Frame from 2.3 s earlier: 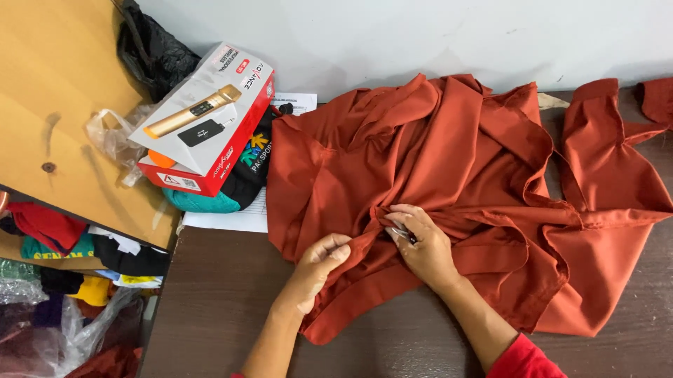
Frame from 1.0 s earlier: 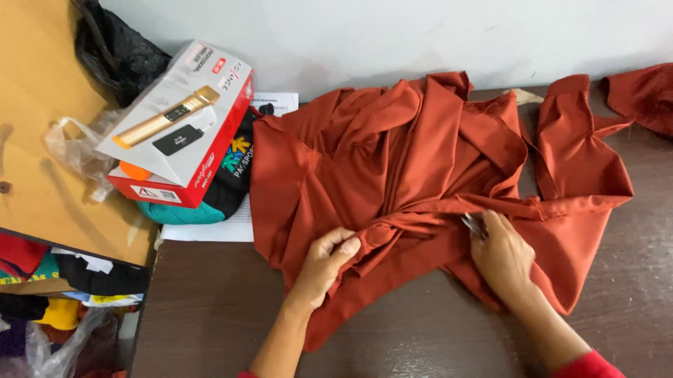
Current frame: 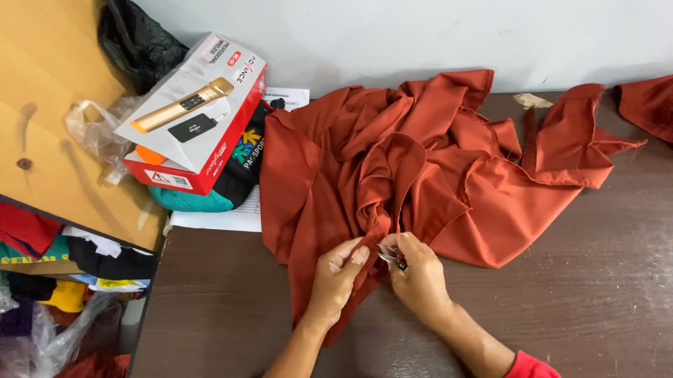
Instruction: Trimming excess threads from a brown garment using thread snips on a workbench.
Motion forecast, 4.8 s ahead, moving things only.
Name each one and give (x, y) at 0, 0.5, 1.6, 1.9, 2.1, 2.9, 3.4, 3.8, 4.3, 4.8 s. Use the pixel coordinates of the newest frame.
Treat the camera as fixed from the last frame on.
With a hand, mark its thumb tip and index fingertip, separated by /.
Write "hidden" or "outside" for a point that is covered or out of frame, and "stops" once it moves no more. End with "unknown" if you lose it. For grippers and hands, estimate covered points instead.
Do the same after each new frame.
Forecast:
rust-brown shirt: (415, 178) (413, 178) (414, 179) (410, 181) (406, 181) (403, 181) (404, 179) (403, 180) (402, 183) (407, 180)
metal thread snips: (393, 258) (401, 265) (402, 261) (386, 325) (382, 294) (376, 305) (385, 281) (389, 283) (402, 363) (418, 259)
left hand: (368, 246)/(378, 232) (363, 244)/(374, 230) (359, 265)/(369, 239) (352, 278)/(355, 277) (357, 286)/(363, 279) (351, 277)/(359, 267) (355, 280)/(363, 269) (356, 282)/(362, 268) (347, 272)/(355, 261) (346, 272)/(353, 260)
right hand: (396, 260)/(386, 249) (389, 273)/(389, 260) (383, 263)/(385, 267) (363, 341)/(379, 329) (383, 299)/(373, 286) (363, 320)/(365, 299) (371, 289)/(378, 273) (374, 291)/(377, 279) (379, 364)/(385, 370) (395, 260)/(405, 276)

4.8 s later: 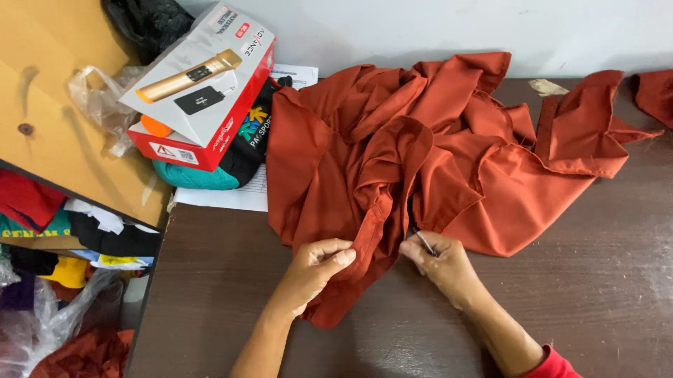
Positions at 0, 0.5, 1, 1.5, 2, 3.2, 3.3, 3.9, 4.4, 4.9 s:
rust-brown shirt: (419, 163) (420, 162) (425, 155) (427, 160) (436, 159) (438, 165) (443, 164) (432, 165) (437, 165) (442, 165)
metal thread snips: (426, 244) (472, 206) (513, 194) (506, 197) (505, 209) (481, 251) (481, 251) (532, 218) (520, 212) (516, 221)
left hand: (353, 254)/(359, 243) (354, 237)/(355, 231) (362, 213)/(358, 205) (433, 235)/(437, 231) (465, 243)/(462, 246) (467, 255)/(467, 258) (469, 255)/(469, 261) (431, 290)/(431, 276) (468, 224)/(461, 207) (478, 228)/(475, 217)
right hand: (402, 244)/(412, 261) (457, 205)/(456, 202) (500, 200)/(485, 190) (498, 204)/(476, 204) (491, 210)/(481, 211) (483, 257)/(486, 250) (484, 256)/(487, 250) (505, 212)/(505, 220) (495, 210)/(501, 220) (493, 217)/(489, 231)

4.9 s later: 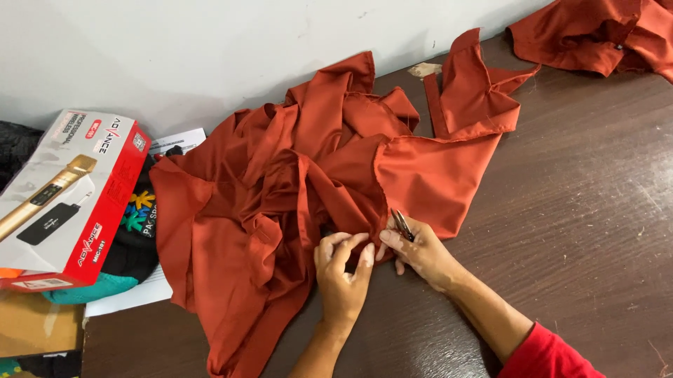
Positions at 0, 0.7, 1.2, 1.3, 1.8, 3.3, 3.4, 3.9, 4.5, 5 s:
metal thread snips: (404, 228) (406, 226) (405, 230) (405, 228) (384, 283) (417, 243) (407, 254) (399, 256) (368, 299) (365, 295)
left hand: (370, 247)/(366, 236) (347, 255)/(354, 254) (363, 251)/(364, 248) (358, 253)/(362, 250) (346, 246)/(350, 245) outside outside/(231, 371) (348, 268)/(348, 259) (334, 269)/(336, 271) (332, 270)/(335, 272)
right hand: (379, 231)/(383, 245) (383, 234)/(401, 245) (380, 238)/(389, 246) (381, 237)/(391, 243) (372, 254)/(364, 285) (386, 243)/(397, 254) (376, 253)/(387, 262) (372, 263)/(377, 270) (358, 274)/(347, 300) (351, 273)/(347, 299)

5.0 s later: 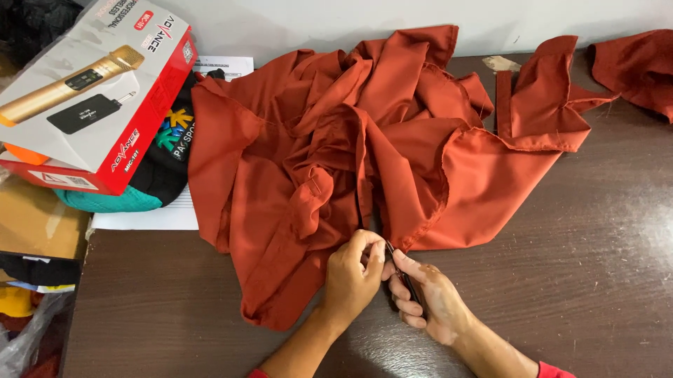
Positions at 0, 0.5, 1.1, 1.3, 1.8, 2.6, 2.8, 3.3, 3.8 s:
metal thread snips: (405, 276) (477, 239) (445, 244) (446, 244) (464, 234) (354, 279) (363, 247) (343, 320) (352, 298)
left hand: (378, 244)/(381, 246) (369, 301)/(353, 324) (398, 253)/(397, 243) (403, 255)/(400, 253) (411, 349)/(412, 349) (247, 275)/(253, 270) (273, 280)/(272, 260) (273, 297)/(290, 283) (304, 306)/(314, 303)
right hand: (395, 251)/(384, 276) (449, 237)/(446, 253) (413, 245)/(418, 252) (413, 245)/(418, 252) (434, 237)/(437, 239) (334, 285)/(328, 273) (358, 255)/(360, 238) (318, 332)/(323, 307) (328, 306)/(328, 310)

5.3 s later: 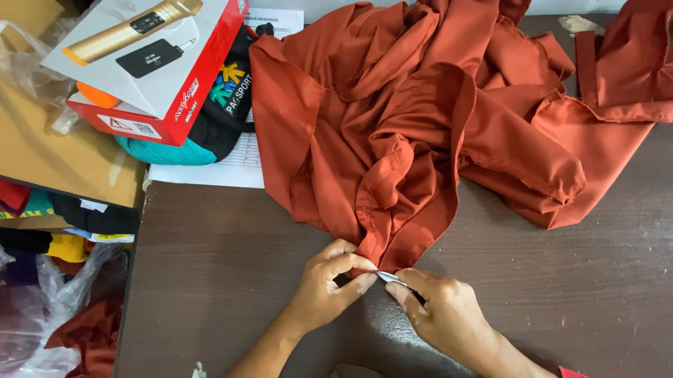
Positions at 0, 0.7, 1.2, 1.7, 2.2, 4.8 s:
rust-brown shirt: (431, 121) (432, 120) (438, 120) (445, 131) (427, 150) (422, 164)
metal thread snips: (397, 281) (398, 281) (423, 261) (425, 141) (525, 259) (582, 307)
left hand: (374, 276)/(376, 271) (375, 277)/(378, 274) (375, 280)/(377, 273) (346, 278)/(346, 282) (255, 305)/(243, 312) (219, 271)/(226, 271)
right hand: (392, 290)/(398, 285) (394, 291)/(410, 293) (404, 268)/(411, 271) (413, 143)/(417, 148) (496, 244)/(486, 242) (562, 290)/(551, 280)

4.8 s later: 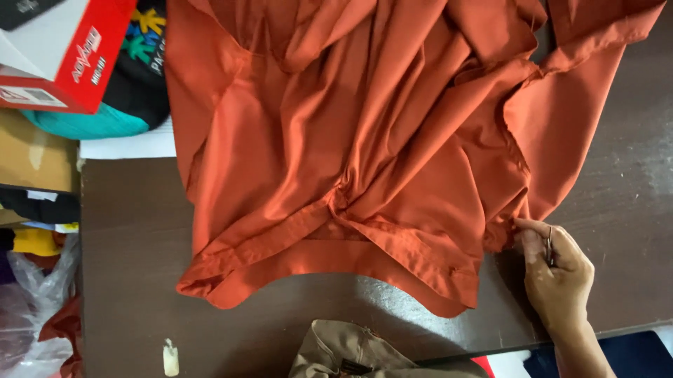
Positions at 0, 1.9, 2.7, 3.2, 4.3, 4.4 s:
rust-brown shirt: (384, 116) (341, 128) (417, 82) (479, 27) (444, 30) (443, 31)
metal thread snips: (549, 248) (615, 89) (458, 10) (475, 205) (508, 143) (521, 195)
left hand: (180, 252)/(187, 251) (229, 250)/(241, 248) (337, 242)/(331, 206) (347, 79)/(333, 82) (382, 163)/(378, 112) (381, 164)/(377, 113)
right hand: (530, 233)/(519, 225) (597, 95)/(575, 83) (442, 24)/(452, 5) (457, 218)/(484, 190) (507, 154)/(502, 135) (519, 202)/(503, 183)

